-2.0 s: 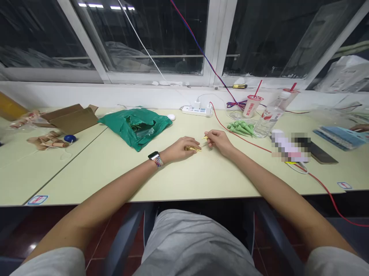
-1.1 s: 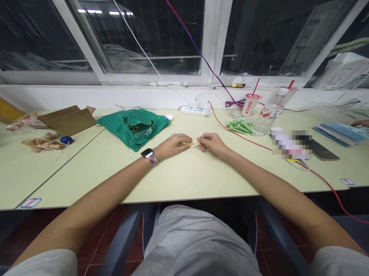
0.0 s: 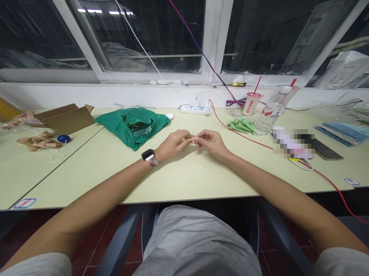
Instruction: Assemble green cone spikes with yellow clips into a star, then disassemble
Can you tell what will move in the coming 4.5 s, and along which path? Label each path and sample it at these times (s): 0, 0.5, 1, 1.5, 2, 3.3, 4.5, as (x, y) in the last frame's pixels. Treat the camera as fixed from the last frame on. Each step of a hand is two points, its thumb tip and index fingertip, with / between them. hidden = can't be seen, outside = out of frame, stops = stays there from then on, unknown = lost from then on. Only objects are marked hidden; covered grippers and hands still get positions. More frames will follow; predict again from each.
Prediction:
small yellow plastic clip: (193, 139) (192, 137) (192, 137) (191, 136) (161, 149) hidden (148, 149)
small yellow plastic pin: (195, 138) (195, 137) (196, 137) (196, 136) (228, 155) hidden (251, 152)
left hand: (193, 138)/(191, 143) (193, 138)/(191, 138) (191, 136)/(188, 143) (189, 133)/(187, 142) (161, 147)/(159, 149) (167, 146)/(164, 145) (202, 141)/(201, 141)
right hand: (194, 139)/(196, 140) (192, 139)/(197, 138) (193, 138)/(197, 137) (193, 138)/(197, 137) (229, 156)/(229, 157) (244, 143)/(243, 144) (202, 140)/(204, 139)

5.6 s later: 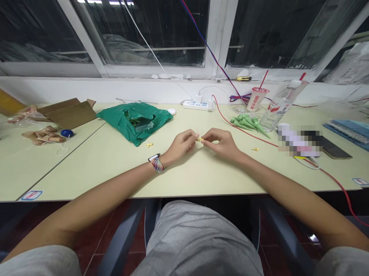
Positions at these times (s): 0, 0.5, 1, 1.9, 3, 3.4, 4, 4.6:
small yellow plastic clip: (199, 139) (198, 137) (199, 138) (196, 136) (200, 139) (201, 140) (159, 134) (145, 145)
small yellow plastic pin: (202, 141) (202, 139) (203, 138) (223, 152) (255, 149) stops
left hand: (200, 134)/(196, 143) (203, 140)/(198, 138) (203, 141)/(199, 139) (199, 133)/(195, 140) (201, 139)/(199, 143) (202, 140)/(200, 144) (160, 133)/(158, 134) (147, 142)/(145, 146)
right hand: (200, 143)/(202, 142) (200, 142)/(203, 141) (200, 140)/(202, 140) (225, 154)/(224, 154) (260, 151)/(257, 151) (259, 150)/(257, 150) stops

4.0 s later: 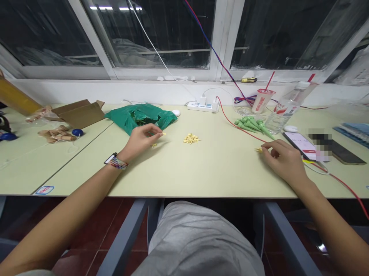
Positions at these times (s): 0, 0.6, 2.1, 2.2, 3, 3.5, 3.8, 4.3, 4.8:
small yellow plastic clip: (164, 134) (150, 145) hidden hidden (149, 147) stops
left hand: (165, 133)/(162, 134) (152, 142)/(150, 146) (196, 139)/(197, 138) (200, 137)/(200, 137) (204, 139)/(203, 141) (206, 138)/(203, 143) (204, 138)/(198, 146) (207, 137)/(203, 141) (206, 135)/(202, 143)
right hand: (264, 149)/(263, 150) (264, 150)/(263, 151) (202, 141)/(202, 139) (198, 138)/(202, 136) (203, 139)/(205, 139) (204, 141)/(206, 142) (203, 145)/(202, 146) (204, 138)/(205, 140) (204, 139)/(206, 140)

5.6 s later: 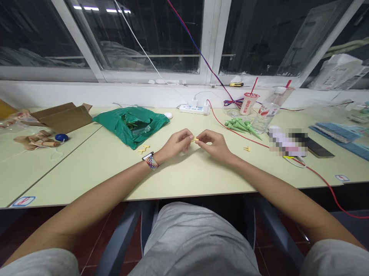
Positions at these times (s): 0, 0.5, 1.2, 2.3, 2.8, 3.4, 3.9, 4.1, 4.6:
small yellow plastic clip: (194, 139) (192, 139) (194, 140) (194, 141) (195, 141) (195, 142) (159, 130) (151, 143) hidden
small yellow plastic pin: (197, 140) (197, 140) (199, 140) (248, 152) stops
left hand: (195, 136)/(192, 143) (198, 141)/(194, 139) (195, 137)/(190, 143) (196, 139)/(192, 143) (196, 139)/(192, 144) (196, 140)/(192, 142) (160, 131)/(160, 132) (152, 141)/(151, 142) (152, 149)/(153, 149)
right hand: (194, 143)/(197, 142) (194, 142)/(198, 142) (197, 141)/(199, 141) (250, 152)/(251, 154) stops

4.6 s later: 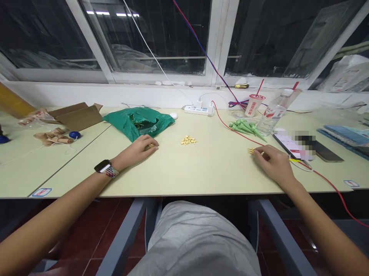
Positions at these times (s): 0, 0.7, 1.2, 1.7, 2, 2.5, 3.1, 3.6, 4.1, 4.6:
small yellow plastic clip: hidden hidden (179, 141) (206, 139) (207, 144) (208, 148) (208, 148) (207, 146) stops
small yellow plastic pin: hidden hidden hidden (209, 140) (209, 145) (211, 149) (210, 148) (210, 146) stops
left hand: (158, 148)/(158, 147) (177, 146)/(176, 144) (179, 143)/(181, 143) (206, 142)/(212, 139) (208, 144)/(211, 143) (207, 149)/(209, 150) (208, 148)/(206, 151) stops
right hand: (255, 152)/(255, 154) (254, 152)/(252, 154) (253, 151)/(252, 154) (207, 142)/(210, 147) (207, 141)/(210, 149) (207, 149)/(207, 154) (210, 150)/(210, 152) (210, 148)/(209, 148) stops

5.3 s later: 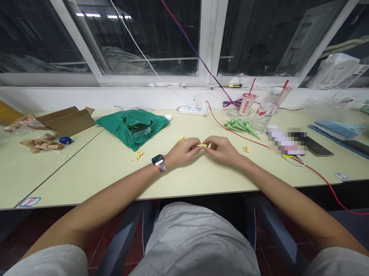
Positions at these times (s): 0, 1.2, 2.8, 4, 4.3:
small yellow plastic clip: (201, 146) (200, 146) (147, 149) hidden hidden
small yellow plastic pin: (205, 146) (247, 154) stops
left hand: (204, 147)/(199, 152) (202, 147)/(196, 152) (147, 146)/(142, 152) (163, 147)/(163, 147) (178, 142)/(178, 141)
right hand: (203, 148)/(203, 148) (250, 156)/(249, 156) (251, 152)/(250, 152) (257, 148)/(255, 150) (256, 148)/(254, 150)

